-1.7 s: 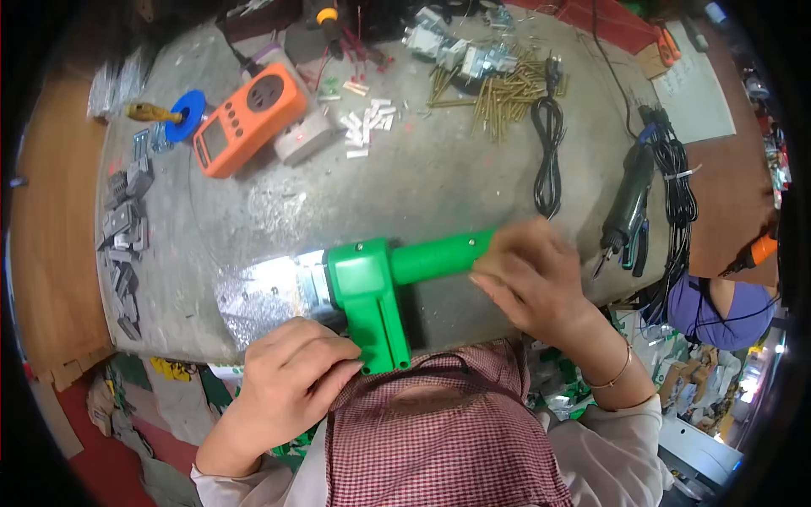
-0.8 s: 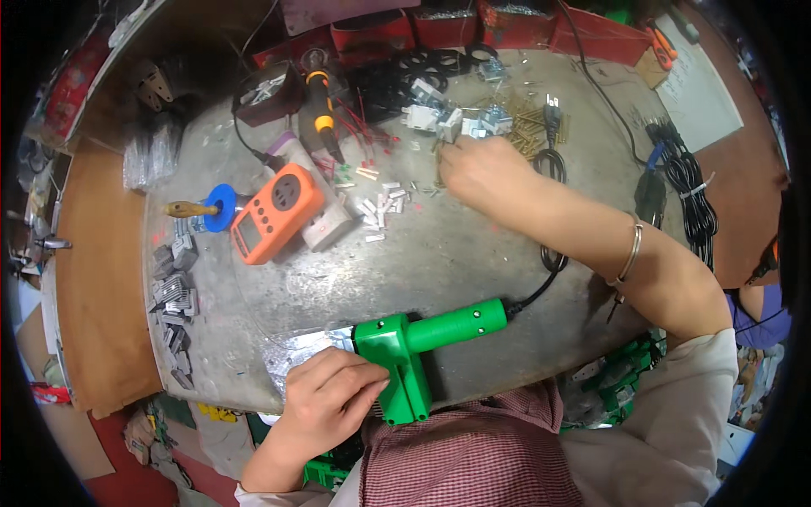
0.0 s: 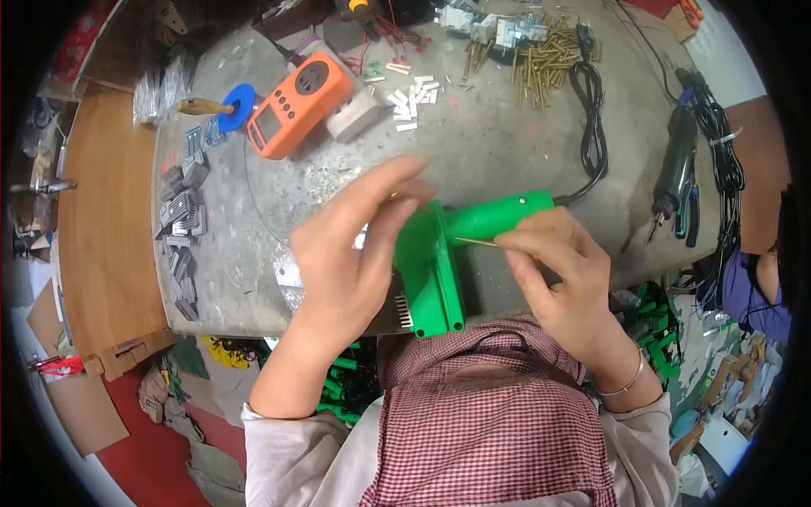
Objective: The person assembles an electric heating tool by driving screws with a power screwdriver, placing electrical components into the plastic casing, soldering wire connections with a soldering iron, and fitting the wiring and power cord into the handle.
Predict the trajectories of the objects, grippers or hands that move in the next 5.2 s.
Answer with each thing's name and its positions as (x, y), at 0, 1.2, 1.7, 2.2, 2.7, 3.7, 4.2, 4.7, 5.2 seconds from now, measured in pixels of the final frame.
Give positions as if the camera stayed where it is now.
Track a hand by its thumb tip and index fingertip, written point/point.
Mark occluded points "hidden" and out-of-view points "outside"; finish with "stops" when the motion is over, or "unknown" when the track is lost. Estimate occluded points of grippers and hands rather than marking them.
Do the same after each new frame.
green heating tool with power cord: (421, 245) (431, 260) (408, 240) (434, 251) (429, 246) (477, 229) (438, 213) (431, 211) (446, 206)
dark electric screwdriver: (674, 162) (658, 170) (714, 197) (700, 223) (701, 246) (613, 176) (645, 332) (637, 324) (666, 318)
left hand: (392, 199)/(410, 156) (446, 211)/(447, 203) (493, 253)/(498, 213) (515, 261)/(511, 215) (504, 250)/(506, 221) (479, 323)/(497, 285) (459, 286)/(478, 247) (463, 292)/(474, 252) (468, 287)/(479, 250)
right hand: (512, 255)/(508, 240) (658, 180)/(687, 149) (765, 174)/(711, 84) (694, 227)/(636, 138) (690, 305)/(648, 173) (307, 284)/(371, 140) (459, 427)/(428, 382) (404, 494)/(372, 433) (523, 437)/(502, 406)

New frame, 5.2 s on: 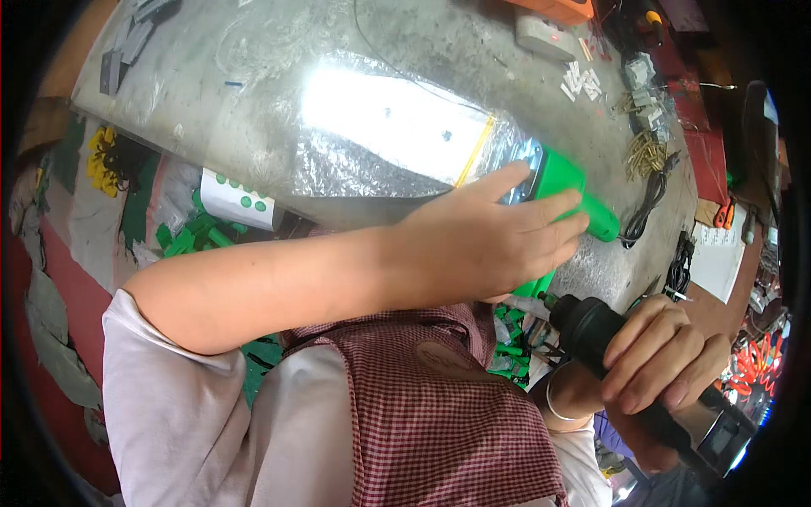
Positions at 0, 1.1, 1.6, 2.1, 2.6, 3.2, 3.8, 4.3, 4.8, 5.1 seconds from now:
green heating tool with power cord: (555, 180) (536, 229) (539, 228) (539, 224) (535, 225) (549, 224) (525, 225) (526, 225) (547, 235) (542, 225)
dark electric screwdriver: (640, 374) (640, 270) (641, 266) (647, 282) (630, 297) (634, 295) (625, 293) (623, 294) (626, 286) (662, 279)
left hand: (523, 262)/(558, 238) (486, 260)/(510, 185) (502, 263)/(509, 190) (490, 259)/(514, 183) (485, 259)/(510, 179) (506, 258)/(519, 173) (489, 257)/(509, 189) (493, 260)/(509, 183) (511, 248)/(529, 179) (344, 115)/(355, 53)
right hand: (667, 417)/(675, 391) (683, 281)/(672, 251) (686, 276)/(675, 256) (692, 300)/(686, 268) (673, 312)/(666, 286) (677, 317)/(673, 288) (670, 315)/(667, 289) (668, 316)/(665, 292) (671, 302)/(664, 276) (669, 281)/(675, 274)

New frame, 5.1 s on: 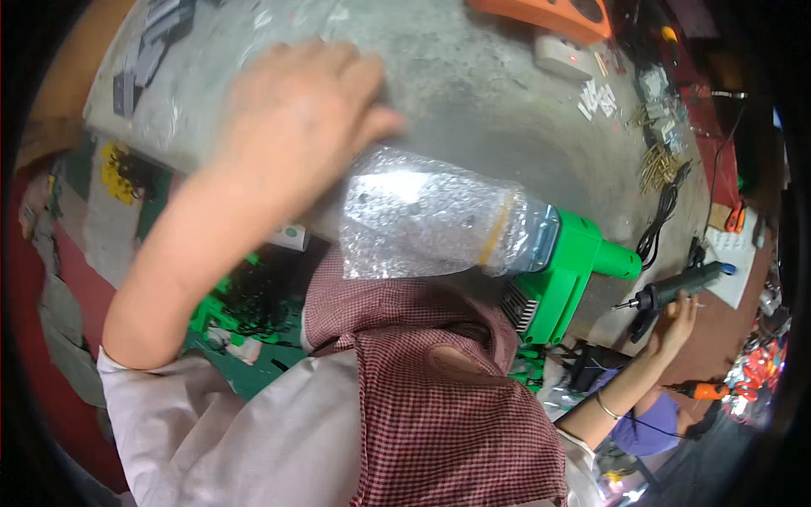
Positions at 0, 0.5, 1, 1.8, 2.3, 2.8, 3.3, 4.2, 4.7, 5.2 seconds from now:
green heating tool with power cord: (566, 247) (566, 247) (566, 247) (566, 247) (566, 247) (523, 207) (286, 294) (197, 245) hidden hidden
dark electric screwdriver: (675, 288) (666, 271) stops
left hand: (373, 140)/(382, 78) (447, 231)/(463, 191) (283, 250)/(248, 208) (267, 236)/(264, 221) (328, 193)/(336, 180) (577, 277)/(600, 261) (394, 312)/(395, 287) (227, 257)/(226, 236) unknown
right hand: (683, 290)/(689, 282) (648, 342)/(644, 332) outside (461, 281)/(462, 274) (559, 302)/(567, 294) (631, 277)/(639, 260) (581, 325)/(589, 294) (344, 340)/(312, 318) unknown

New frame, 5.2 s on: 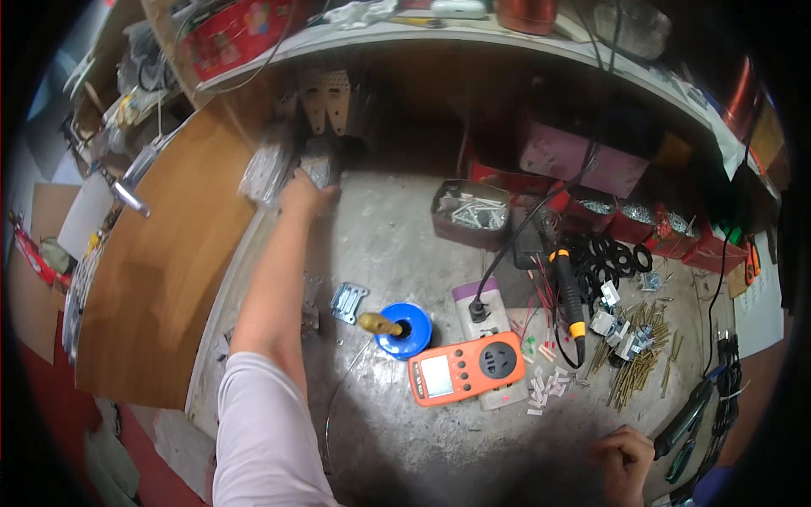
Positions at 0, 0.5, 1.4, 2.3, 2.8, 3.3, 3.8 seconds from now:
bubble-wrapped heating plate with wires: (317, 165) (312, 197) (471, 506) (532, 495) (505, 485) hidden hidden
black plastic ring: hidden hidden (655, 369) (573, 489) hidden hidden hidden
bunch of green casing halves: hidden hidden hidden hidden (750, 234) (713, 225) (710, 222)
left hand: (333, 192)/(298, 172) (313, 247)/(278, 204) outside/(525, 475) outside/(572, 475) outside/(568, 472) outside/(560, 481) (538, 506)/(561, 480)
right hand: (607, 445)/(594, 438) (628, 382)/(624, 376) (638, 374)/(644, 357) (580, 497)/(586, 472) (725, 335)/(725, 323) (730, 220)/(742, 226) (720, 221)/(741, 213)

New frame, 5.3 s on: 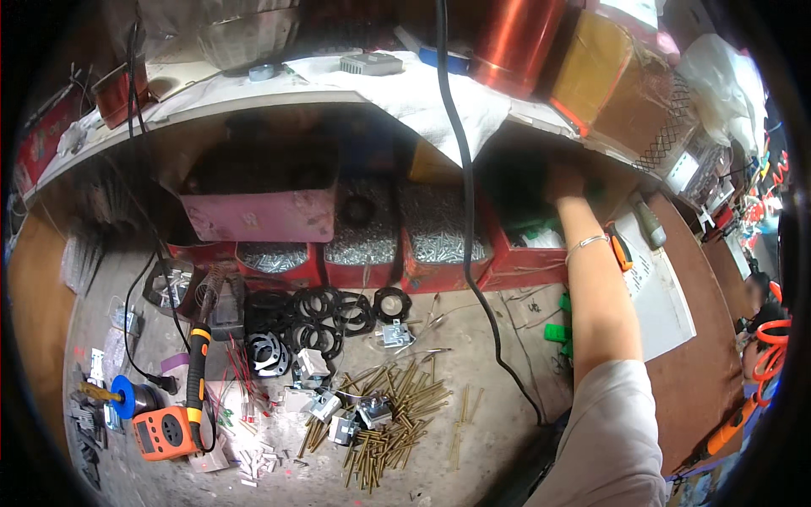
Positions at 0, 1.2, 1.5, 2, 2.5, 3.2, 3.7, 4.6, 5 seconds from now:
green casing half: hidden hidden hidden hidden hidden hidden (608, 261) (583, 454) outside
bunch of green casing halves: (526, 196) (594, 340) (568, 354) (568, 354) (568, 354) (551, 356) (569, 344) stops
right hand: (547, 181)/(542, 146) (608, 330)/(606, 286) (544, 273)/(530, 223) (528, 227)/(522, 181) (547, 214)/(550, 188) (571, 338)/(550, 286) (634, 300)/(637, 267) (620, 467)/(637, 424) outside

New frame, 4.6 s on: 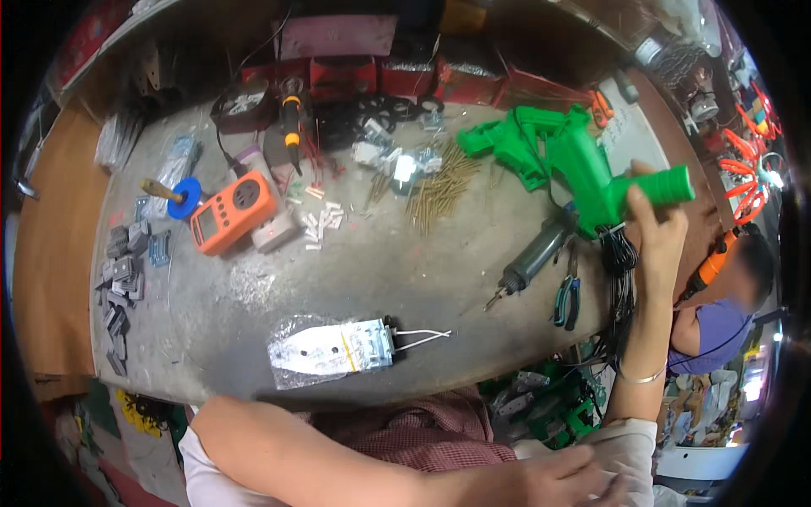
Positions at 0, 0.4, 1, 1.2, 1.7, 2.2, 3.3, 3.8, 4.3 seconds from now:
green casing half: (602, 184) (444, 311) (304, 298) (309, 303) (273, 310) (300, 302) (376, 324) (371, 302) (437, 308)
pair of long brass screws: hidden hidden hidden hidden hidden (388, 276) (404, 344) (389, 315) (417, 373)
left hand: outside (380, 397)/(363, 293) (319, 340)/(308, 270) (333, 348)/(323, 289) (297, 347)/(277, 288) (326, 341)/(294, 284) (382, 339)/(351, 273) (381, 325)/(354, 277) (402, 376)/(386, 292)
right hand: (632, 187)/(636, 168) (521, 315)/(506, 270) (542, 212)/(541, 210) (515, 189)/(516, 188) (473, 188)/(483, 182) (412, 262)/(412, 248) (424, 323)/(425, 301) (407, 311)/(434, 305) (481, 333)/(464, 298)

